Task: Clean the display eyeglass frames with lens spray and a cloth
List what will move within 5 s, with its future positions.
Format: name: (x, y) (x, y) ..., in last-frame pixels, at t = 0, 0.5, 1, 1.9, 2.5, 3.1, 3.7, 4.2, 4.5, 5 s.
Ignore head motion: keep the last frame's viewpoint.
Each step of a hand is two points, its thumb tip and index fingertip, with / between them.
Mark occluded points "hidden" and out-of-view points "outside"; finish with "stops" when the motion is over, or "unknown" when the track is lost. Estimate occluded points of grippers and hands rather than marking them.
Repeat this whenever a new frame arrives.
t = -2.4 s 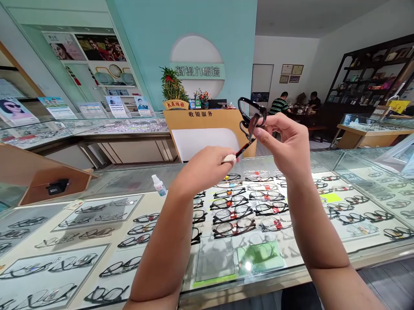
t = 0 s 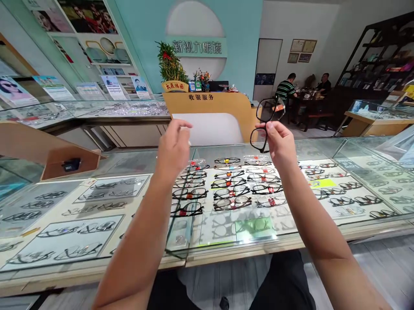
black thick-rimmed eyeglasses: (265, 126) (256, 144) (262, 139) (255, 125) (244, 124) (247, 119) (251, 113) (255, 111) (251, 112) (251, 113)
beige cleaning cloth: hidden hidden (184, 167) (226, 154) (214, 155) (214, 157) (208, 165) hidden hidden hidden
small white spray bottle: (164, 163) (164, 163) (177, 139) (230, 117) (222, 117) (223, 118) (226, 114) (156, 153) (159, 163) (160, 166)
left hand: (189, 130)/(192, 131) (165, 156)/(150, 158) (187, 145)/(180, 143) (237, 102)/(241, 134) (233, 110)/(231, 133) (232, 108)/(232, 135) (235, 120)/(226, 139) (166, 154)/(156, 161) (172, 164)/(157, 168) (169, 159)/(154, 166)
right hand: (267, 123)/(263, 130) (256, 143)/(255, 145) (262, 138)/(259, 142) (257, 123)/(255, 131) (244, 120)/(245, 130) (250, 113)/(249, 124) (254, 105)/(249, 114) (260, 102)/(253, 111) (256, 105)/(250, 113) (255, 105)/(249, 114)

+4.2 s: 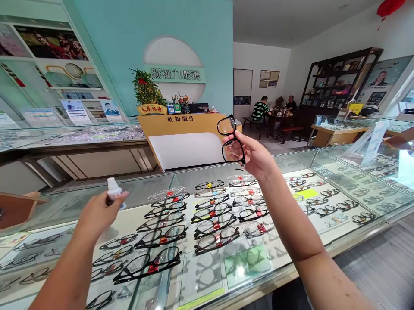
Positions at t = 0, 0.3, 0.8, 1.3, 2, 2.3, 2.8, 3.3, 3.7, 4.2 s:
black thick-rimmed eyeglasses: (231, 138) (227, 139) (227, 140) (230, 141) (227, 179) (224, 181) (223, 181) (223, 181) (224, 181) (222, 150)
beige cleaning cloth: hidden hidden hidden (122, 190) (219, 212) (216, 208) (222, 207) (224, 208) (223, 208) (223, 184)
small white spray bottle: (116, 193) (122, 204) stops
left hand: (133, 190)/(119, 201) (142, 200)/(121, 208) (137, 195)/(116, 207) (129, 178)/(131, 171) (218, 190)/(216, 190) (215, 188)/(213, 187) (222, 192)/(219, 188) (227, 198)/(225, 190) (227, 199)/(228, 194) (226, 166)/(229, 160)
right hand: (234, 130)/(229, 137) (231, 133)/(227, 139) (230, 133)/(226, 140) (234, 135)/(231, 142) (229, 177)/(229, 181) (226, 180)/(227, 184) (226, 181)/(225, 185) (226, 179)/(224, 184) (226, 179)/(225, 184) (224, 152)/(224, 157)

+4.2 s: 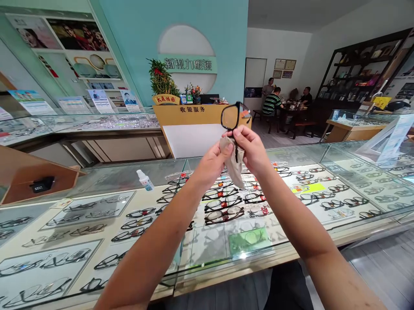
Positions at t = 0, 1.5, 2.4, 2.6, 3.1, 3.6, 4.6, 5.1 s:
black thick-rimmed eyeglasses: (232, 131) (232, 117) (226, 120) (230, 119) (228, 120) (225, 120) (225, 134) (222, 139)
beige cleaning cloth: (232, 162) (226, 146) (224, 149) (224, 152) (225, 151) (225, 154) (206, 143) (205, 144)
left hand: (235, 144)/(237, 143) (235, 140)/(235, 131) (227, 126)/(229, 128) (227, 130)/(235, 132) (226, 127)/(231, 127) (235, 133)/(230, 131) (193, 111)/(205, 123) (198, 116)/(207, 123)
right hand: (234, 131)/(234, 138) (236, 113)/(232, 123) (228, 119)/(229, 129) (235, 115)/(233, 125) (229, 117)/(228, 128) (229, 116)/(226, 125) (227, 130)/(229, 141) (223, 134)/(227, 144)

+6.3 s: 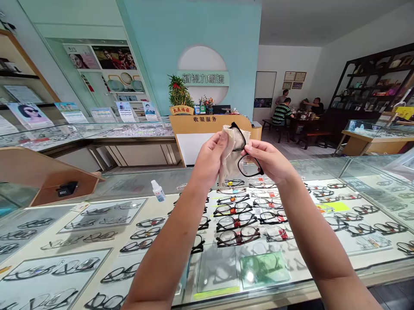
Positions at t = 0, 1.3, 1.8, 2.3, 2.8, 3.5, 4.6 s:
black thick-rimmed eyeglasses: (243, 152) (248, 153) (238, 157) (239, 155) (249, 145) (257, 152) (239, 123)
beige cleaning cloth: (229, 152) (234, 156) (228, 161) (227, 157) (209, 152) (221, 145) (193, 142)
left hand: (230, 133)/(234, 138) (241, 146)/(238, 145) (234, 133)/(232, 139) (239, 140)/(234, 140) (204, 121)/(213, 132) (251, 163)/(239, 122) (225, 137)/(209, 117)
right hand: (244, 146)/(246, 156) (249, 147)/(250, 160) (235, 152)/(236, 163) (238, 149)/(239, 160) (252, 139)/(251, 150) (258, 145)/(257, 160) (262, 142)/(270, 116)

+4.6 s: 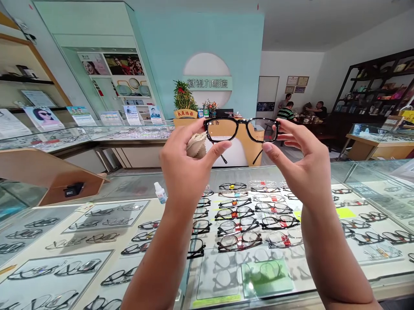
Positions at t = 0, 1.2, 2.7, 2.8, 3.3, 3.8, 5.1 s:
black thick-rimmed eyeglasses: (242, 127) (246, 131) (248, 134) (248, 134) (251, 128) (247, 131) (251, 133)
beige cleaning cloth: (197, 146) (206, 149) (213, 153) (213, 153) (212, 150) (214, 153) (219, 154)
left hand: (228, 141)/(212, 121) (238, 144)/(216, 120) (246, 148)/(219, 128) (247, 148)/(220, 127) (242, 145)/(220, 119) (243, 148)/(209, 115) (250, 149)/(214, 118)
right hand: (264, 145)/(273, 120) (257, 146)/(265, 133) (251, 145)/(263, 137) (252, 145)/(263, 138) (257, 143)/(285, 116) (255, 147)/(285, 118) (293, 127)/(279, 120)

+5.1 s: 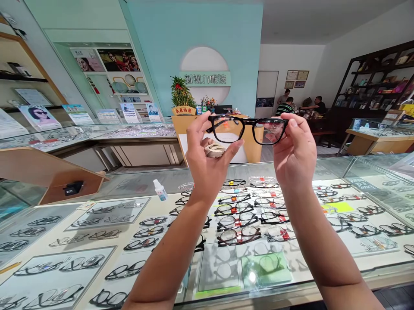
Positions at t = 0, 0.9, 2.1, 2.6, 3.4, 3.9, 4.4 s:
black thick-rimmed eyeglasses: (248, 128) (258, 130) (296, 170) (306, 194) (304, 198) (304, 198) hidden
beige cleaning cloth: (215, 150) (226, 184) hidden (221, 156) (220, 155) (219, 155) (213, 152)
dark thin-rimmed eyeglasses: hidden hidden (295, 185) (295, 185) (295, 185) (294, 183) (247, 152)
left hand: (246, 144)/(210, 112) (239, 132)/(247, 142) unknown
right hand: (290, 121)/(276, 114) (250, 144)/(246, 140) (306, 183)/(303, 181) (311, 201)/(309, 201) (304, 186)/(303, 187) (300, 186)/(301, 184) (262, 154)/(251, 152)

